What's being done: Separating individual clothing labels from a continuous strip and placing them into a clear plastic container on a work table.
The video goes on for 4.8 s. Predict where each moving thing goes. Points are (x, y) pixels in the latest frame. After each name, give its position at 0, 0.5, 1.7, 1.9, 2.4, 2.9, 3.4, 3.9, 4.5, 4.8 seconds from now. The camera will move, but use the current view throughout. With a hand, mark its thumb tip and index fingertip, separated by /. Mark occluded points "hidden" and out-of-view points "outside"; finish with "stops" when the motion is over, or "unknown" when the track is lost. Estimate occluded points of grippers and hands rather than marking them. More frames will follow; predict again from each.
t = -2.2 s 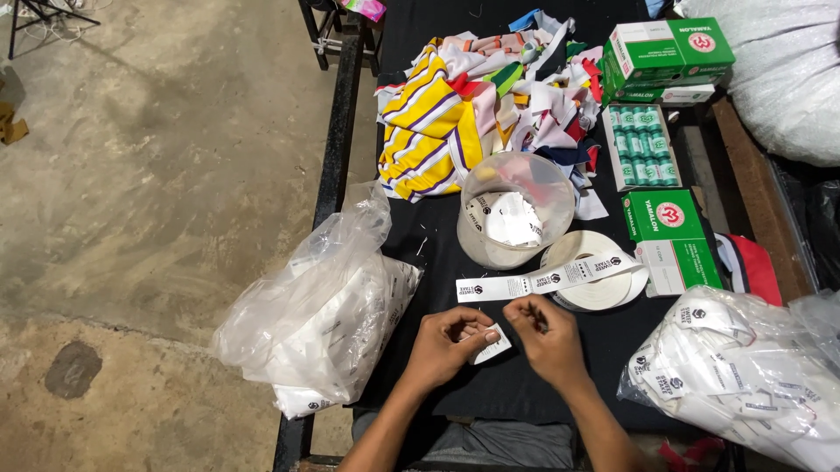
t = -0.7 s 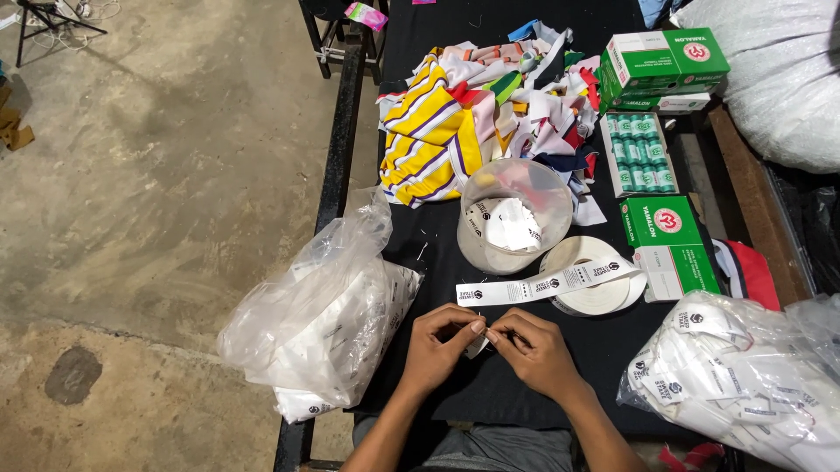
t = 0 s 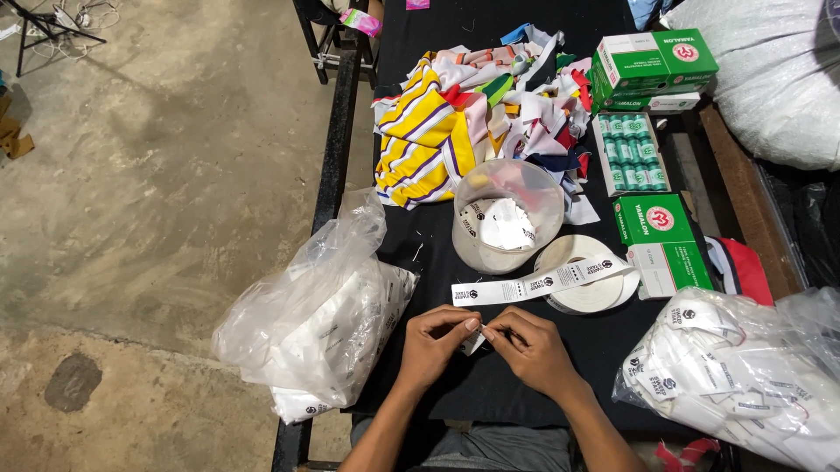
small dark thread snips: (516, 340) (521, 339) hidden hidden hidden hidden hidden (547, 314) (562, 301) (579, 307)
left hand: (478, 322)/(481, 319) (467, 320)/(475, 306) (506, 211)/(522, 186) (513, 226)/(520, 216) (519, 234)/(523, 212) (507, 207)/(518, 204) (516, 211)/(539, 200) (460, 301)/(464, 284) (469, 326)/(464, 287) (493, 358)/(496, 324)
right hand: (485, 334)/(484, 339) (491, 333)/(489, 338) (498, 309)/(496, 324) (498, 312)/(500, 329) (481, 324)/(481, 324) (480, 325)/(481, 327) (482, 326)/(481, 321) (529, 301)/(525, 314) (537, 289)/(529, 284) (550, 289)/(555, 294)

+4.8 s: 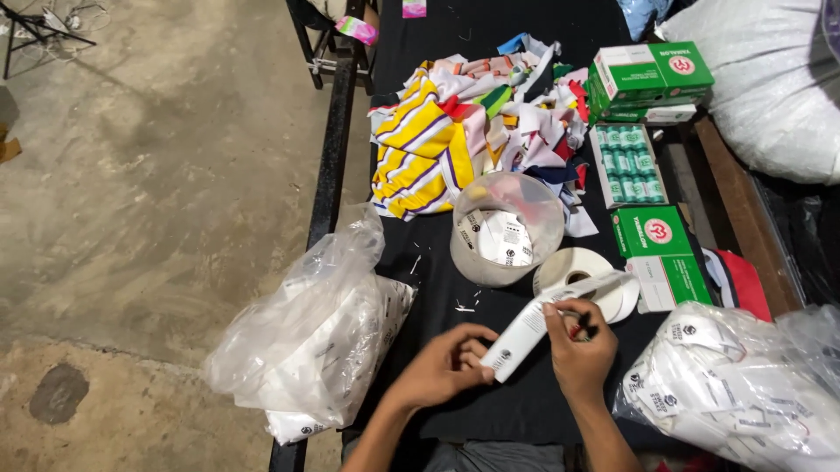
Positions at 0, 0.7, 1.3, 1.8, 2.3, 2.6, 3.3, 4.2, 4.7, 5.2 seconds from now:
long white printed label strip: (549, 305) (552, 346) (520, 338) (516, 333) (527, 329) (542, 329) stops
small dark thread snips: (580, 325) (546, 350) (516, 372) (515, 354) stops
left hand: (494, 377)/(496, 342) (490, 365)/(498, 354) (463, 360)/(449, 357) (469, 337)/(455, 341) (481, 341)/(478, 334) (481, 345)/(482, 322) (477, 338)/(477, 326) (478, 339)/(480, 332) stops
right hand: (550, 306)/(555, 311) (501, 370)/(492, 362) (490, 358)/(488, 344) (491, 344)/(483, 339) (491, 338)/(487, 325) (492, 335)/(487, 324) (491, 338)/(487, 328) (487, 340)/(486, 337) (484, 341)/(480, 334) (488, 338)/(484, 330)

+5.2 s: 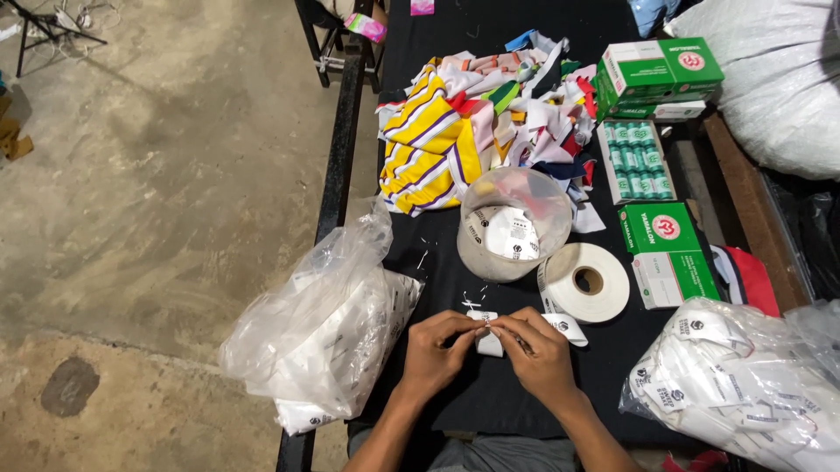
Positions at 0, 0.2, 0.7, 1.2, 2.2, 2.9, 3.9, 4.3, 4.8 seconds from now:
long white printed label strip: (554, 323) (554, 323) (551, 323) (553, 320) (558, 321) (556, 319) (537, 321) (533, 320) (527, 320)
small dark thread snips: (522, 344) (524, 345) (517, 346) (521, 341) (525, 343) (526, 344) (505, 340) stops
left hand: (482, 330)/(484, 325) (486, 330)/(486, 325) (484, 329)/(484, 325) (482, 328)/(486, 322) (481, 326)/(483, 310) (487, 335)/(484, 308) (487, 335)/(489, 323) (483, 333)/(487, 321) (480, 335)/(482, 329)
right hand: (494, 330)/(490, 322) (495, 330)/(492, 322) (493, 334)/(490, 329) (496, 330)/(494, 327) (498, 331)/(496, 328) (497, 334)/(495, 332) (512, 340)/(495, 342) (508, 344)/(492, 345) (505, 347)/(497, 349)

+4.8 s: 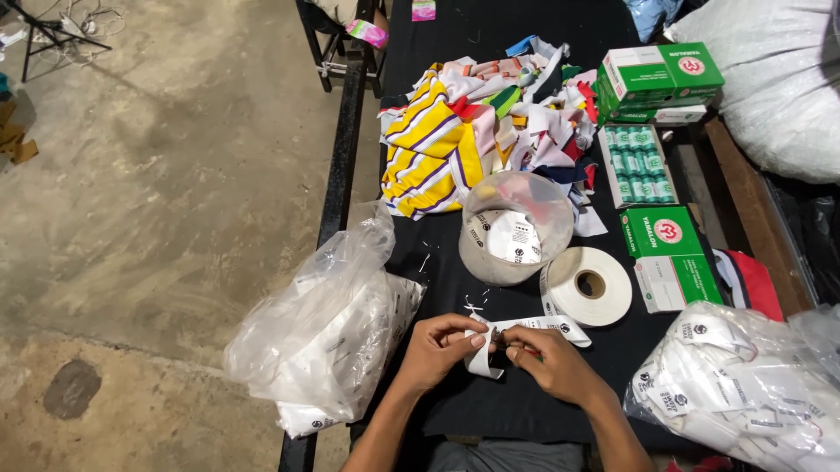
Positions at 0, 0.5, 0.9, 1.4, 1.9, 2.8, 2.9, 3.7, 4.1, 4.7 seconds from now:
left hand: (483, 339)/(485, 333) (487, 338)/(483, 332) (487, 339)/(489, 330) (491, 349)/(497, 332) (496, 353)/(501, 335) (499, 351)/(505, 333) stops

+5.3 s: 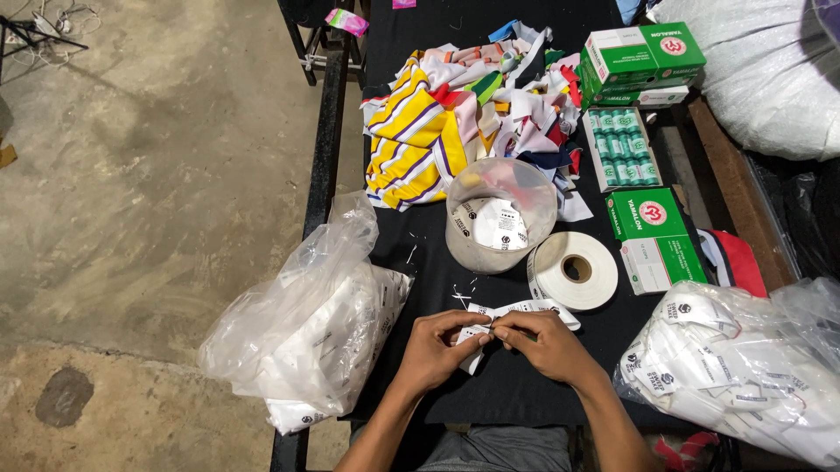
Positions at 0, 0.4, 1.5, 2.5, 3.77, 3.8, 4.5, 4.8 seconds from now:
small dark thread snips: (497, 328) (500, 328) (511, 329) stops

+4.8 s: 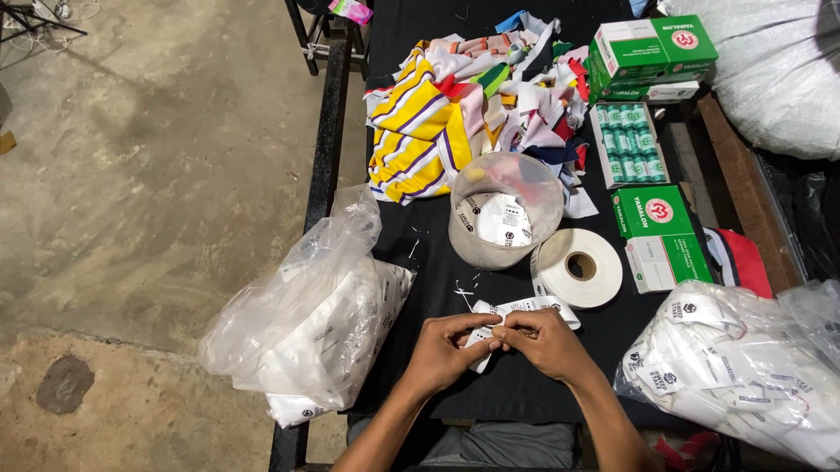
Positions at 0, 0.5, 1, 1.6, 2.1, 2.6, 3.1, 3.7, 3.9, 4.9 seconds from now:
long white printed label strip: (525, 304) (524, 302) (528, 303) (522, 306) (538, 314) (538, 314) (538, 314) (506, 317) stops
white printed clothing label: hidden hidden hidden (474, 337) (464, 323) (472, 320) (492, 295) (451, 264) (466, 240) hidden
small dark thread snips: (520, 329) (519, 329) (518, 328) (525, 321) (494, 339) (515, 328) (531, 314) (488, 325) (483, 330) (476, 339)
left hand: (497, 341)/(500, 320) (498, 342)/(501, 320) (497, 340)/(499, 313) (482, 330)/(475, 289) (456, 301)/(457, 290) (440, 292)/(443, 279) (470, 311)/(469, 274) (451, 279)/(448, 255) (471, 258)/(463, 221) (493, 200)/(503, 179)
right hand: (493, 330)/(498, 349) (491, 329)/(499, 348) (494, 330)/(489, 341) (494, 328)/(494, 332) (463, 349)/(486, 352) (485, 333)/(488, 343) (502, 312)/(501, 282) (475, 333)/(466, 316) (468, 341)/(459, 329) (462, 348)/(459, 333)

